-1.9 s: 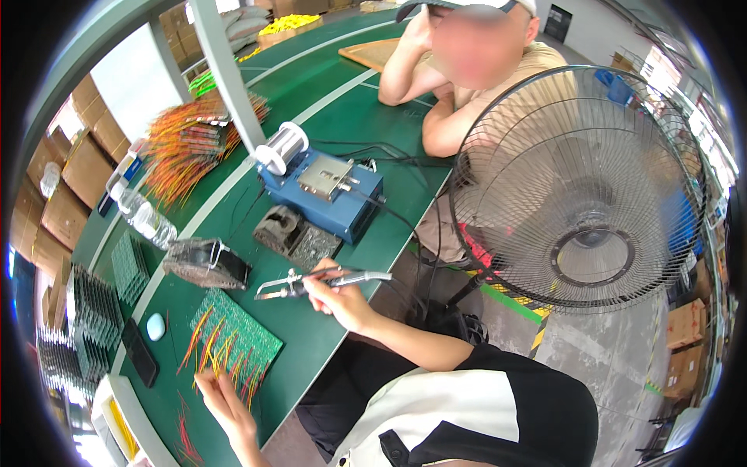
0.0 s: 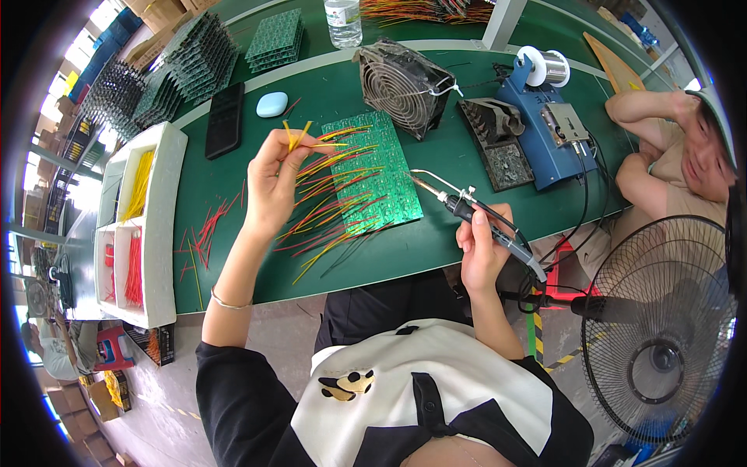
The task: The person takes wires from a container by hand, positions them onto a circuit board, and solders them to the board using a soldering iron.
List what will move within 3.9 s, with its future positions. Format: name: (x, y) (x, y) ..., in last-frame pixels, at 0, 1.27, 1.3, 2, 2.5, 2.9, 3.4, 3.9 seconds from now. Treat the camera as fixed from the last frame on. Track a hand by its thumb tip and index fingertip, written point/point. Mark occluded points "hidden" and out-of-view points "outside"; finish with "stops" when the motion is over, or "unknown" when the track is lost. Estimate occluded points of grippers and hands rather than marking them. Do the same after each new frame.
soldering iron with solder feeder: (479, 219) (468, 232) (467, 233) (464, 231) (466, 231) (464, 232) (468, 228) (480, 226)
bunch of yellow wires: (296, 137) (360, 218) (360, 218) (360, 216) (360, 217) (362, 215) (363, 215) (358, 199)
left hand: (305, 147)/(314, 143) (368, 206)/(368, 204) (368, 206)/(368, 203) (365, 208)/(365, 204) (366, 208)/(368, 203) (365, 209)/(368, 202) (366, 208)/(369, 202) (349, 207)/(350, 197)
right hand: (479, 212)/(476, 212) (470, 225)/(469, 230) (470, 225)/(469, 230) (467, 226)/(468, 229) (468, 226)/(470, 231) (466, 226)/(469, 233) (475, 224)/(472, 227) (488, 222)/(482, 223)

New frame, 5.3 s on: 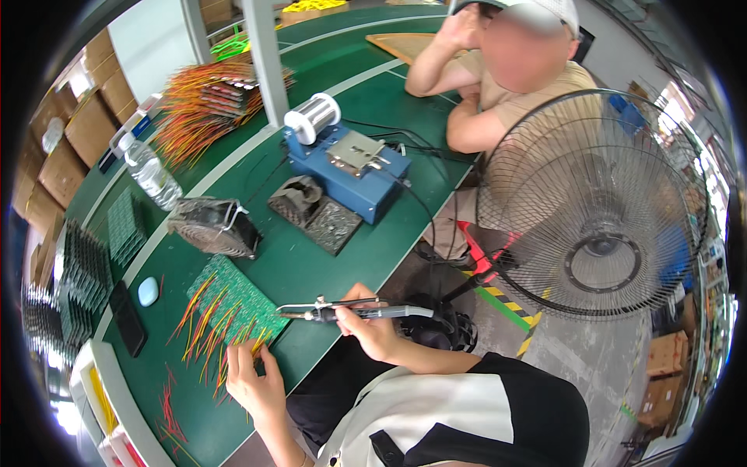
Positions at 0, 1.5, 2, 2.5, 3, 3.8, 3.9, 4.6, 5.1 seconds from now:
soldering iron with solder feeder: (350, 313) (334, 290) (323, 307) (323, 310) (323, 311) (322, 308) (325, 305) (331, 286) (325, 289)
bunch of yellow wires: (257, 344) (240, 328) (253, 335) (251, 337) (252, 337) (252, 337) (252, 336) hidden hidden
left hand: (261, 350)/(257, 348) (251, 350)/(247, 348) (254, 340)/(249, 339) (253, 343)/(247, 339) (252, 344)/(247, 341) (255, 343)/(249, 338) (255, 343)/(250, 339) (209, 387)/(206, 384) (99, 415)/(91, 420)
right hand: (340, 310)/(342, 312) (335, 284)/(335, 283) (321, 302)/(326, 301) (319, 306)/(327, 307) (319, 307)/(329, 308) (321, 300)/(327, 305) (324, 297)/(328, 301) (333, 276)/(333, 286) (327, 281)/(329, 286)

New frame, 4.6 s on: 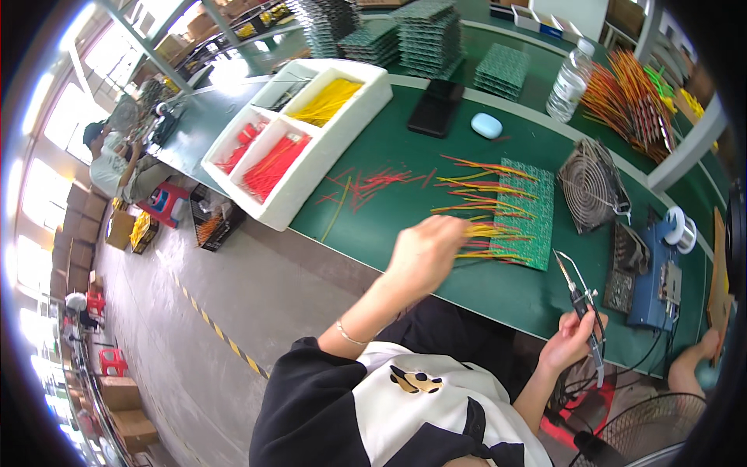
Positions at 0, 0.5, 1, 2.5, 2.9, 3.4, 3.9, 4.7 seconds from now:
soldering iron with solder feeder: (585, 313) (580, 308) (580, 311) (565, 309) (582, 310) (587, 308) stops
green circuit board with attached wires: (523, 215) (523, 215) (523, 215) (523, 215) (523, 215) (515, 270) stops
bunch of red wires: hidden hidden (272, 153) hidden (514, 134) (539, 212) (536, 183) (528, 199)
left hand: (460, 235)/(462, 231) (296, 103)/(279, 95) (284, 161)/(278, 160) (234, 90)/(224, 79) (503, 143)/(497, 140) (526, 211)/(524, 206) (538, 204)/(535, 203) (524, 219)/(522, 217)
right hand: (594, 312)/(584, 314) (588, 308)/(582, 310) (586, 309)/(581, 311) (565, 297)/(562, 299) (588, 306)/(582, 307) (596, 306)/(590, 305) (597, 303)/(589, 302) (593, 300)/(587, 299)

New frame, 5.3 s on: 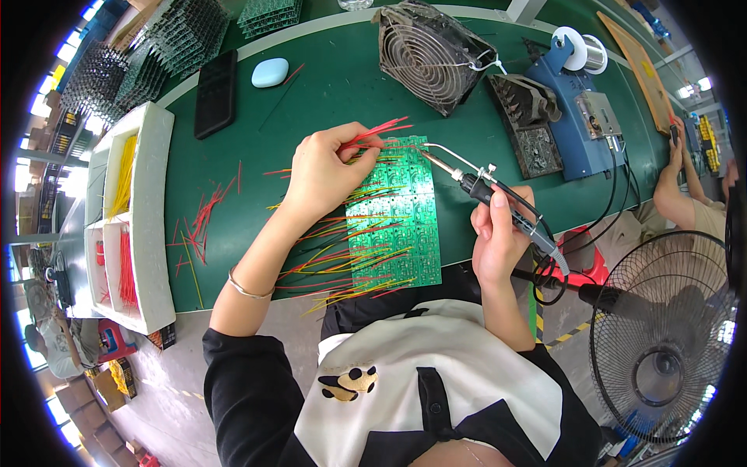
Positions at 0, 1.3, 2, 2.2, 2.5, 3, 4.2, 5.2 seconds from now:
soldering iron with solder feeder: (494, 200) (486, 198) (487, 198) (487, 199) (490, 198) (494, 196) (509, 189) (494, 189)
green circuit board with attached wires: (392, 214) (392, 214) (392, 214) (392, 214) (392, 214) (392, 214) (388, 188) (390, 185)
bunch of red wires: (373, 132) (368, 143) (369, 142) (371, 142) (369, 141) (372, 141) (376, 184) (321, 105)
left hand: (371, 153)/(370, 147) (368, 156)/(367, 151) (369, 157)/(367, 153) (370, 157)/(366, 153) (369, 158)/(367, 153) (370, 158)/(367, 154) (379, 193)/(356, 188) (332, 120)/(333, 123)

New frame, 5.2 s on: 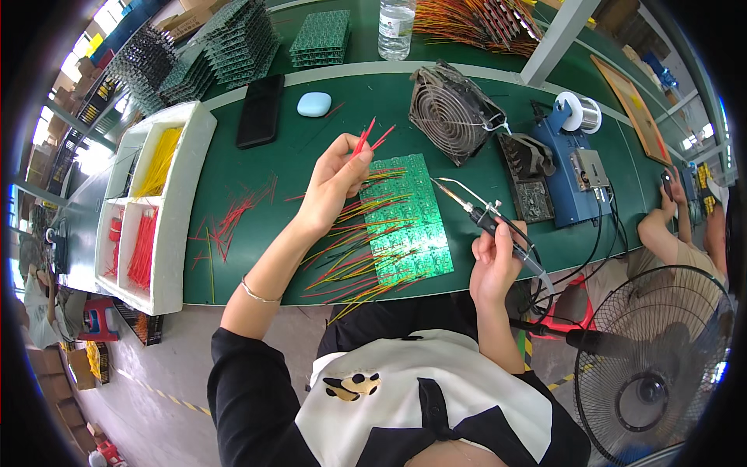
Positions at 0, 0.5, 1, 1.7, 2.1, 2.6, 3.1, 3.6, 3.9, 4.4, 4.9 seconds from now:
soldering iron with solder feeder: (495, 229) (498, 230) (491, 235) (484, 233) (484, 232) (483, 232) (486, 232) (498, 234) (513, 237) (513, 242) (508, 242)
bunch of red wires: (364, 140) (373, 157) (386, 182) (394, 190) (390, 188) (391, 185) (390, 187) (397, 187) (397, 182) (373, 168) (373, 176)
left hand: (372, 154)/(371, 157) (382, 176)/(378, 175) (389, 195)/(386, 193) (392, 197)/(390, 191) (390, 195)/(388, 189) (389, 192)/(391, 185) (388, 195)/(388, 187) (388, 191)/(391, 186) (388, 186)/(389, 180) (376, 175)/(370, 166) (377, 182)/(379, 174)
right hand: (507, 224)/(500, 228) (507, 225)/(501, 229) (496, 227)/(492, 231) (482, 224)/(482, 228) (483, 222)/(481, 225) (480, 222)/(479, 230) (490, 222)/(486, 229) (508, 229)/(501, 233) (527, 235)/(518, 236) (524, 238)/(516, 239) (519, 240)/(511, 241)

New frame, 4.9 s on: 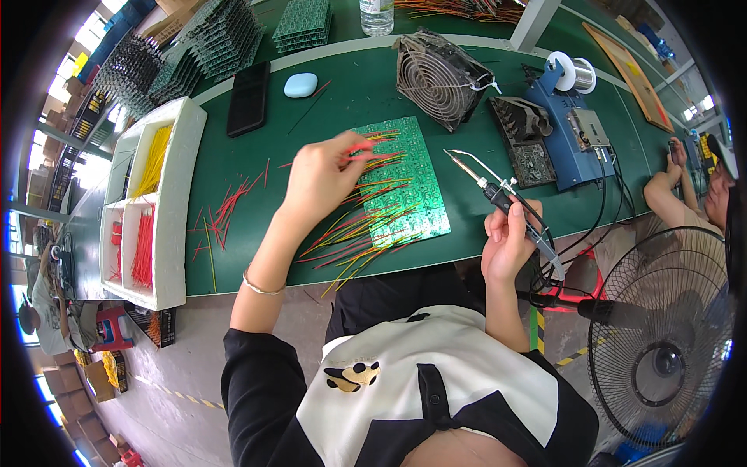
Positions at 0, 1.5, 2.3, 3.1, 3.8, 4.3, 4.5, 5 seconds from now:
soldering iron with solder feeder: (508, 207) (502, 208) (501, 210) (501, 209) (506, 210) (498, 200) (497, 202) (488, 207)
bunch of red wires: (362, 149) (377, 136) (401, 151) (403, 156) (364, 139) (377, 153) (384, 169) (389, 177)
left hand: (367, 155)/(367, 147) (373, 141)/(366, 138) (380, 155)/(377, 152) (380, 153)/(379, 146) (357, 138)/(352, 124) (383, 167)/(383, 159) (383, 175)/(389, 165) (389, 180)/(396, 168)
right hand: (519, 203)/(511, 205) (508, 207)/(507, 203) (506, 207)/(506, 204) (506, 205)/(503, 205) (510, 206)/(508, 204) (505, 194)/(501, 194) (502, 198)/(500, 197) (490, 201)/(489, 201)

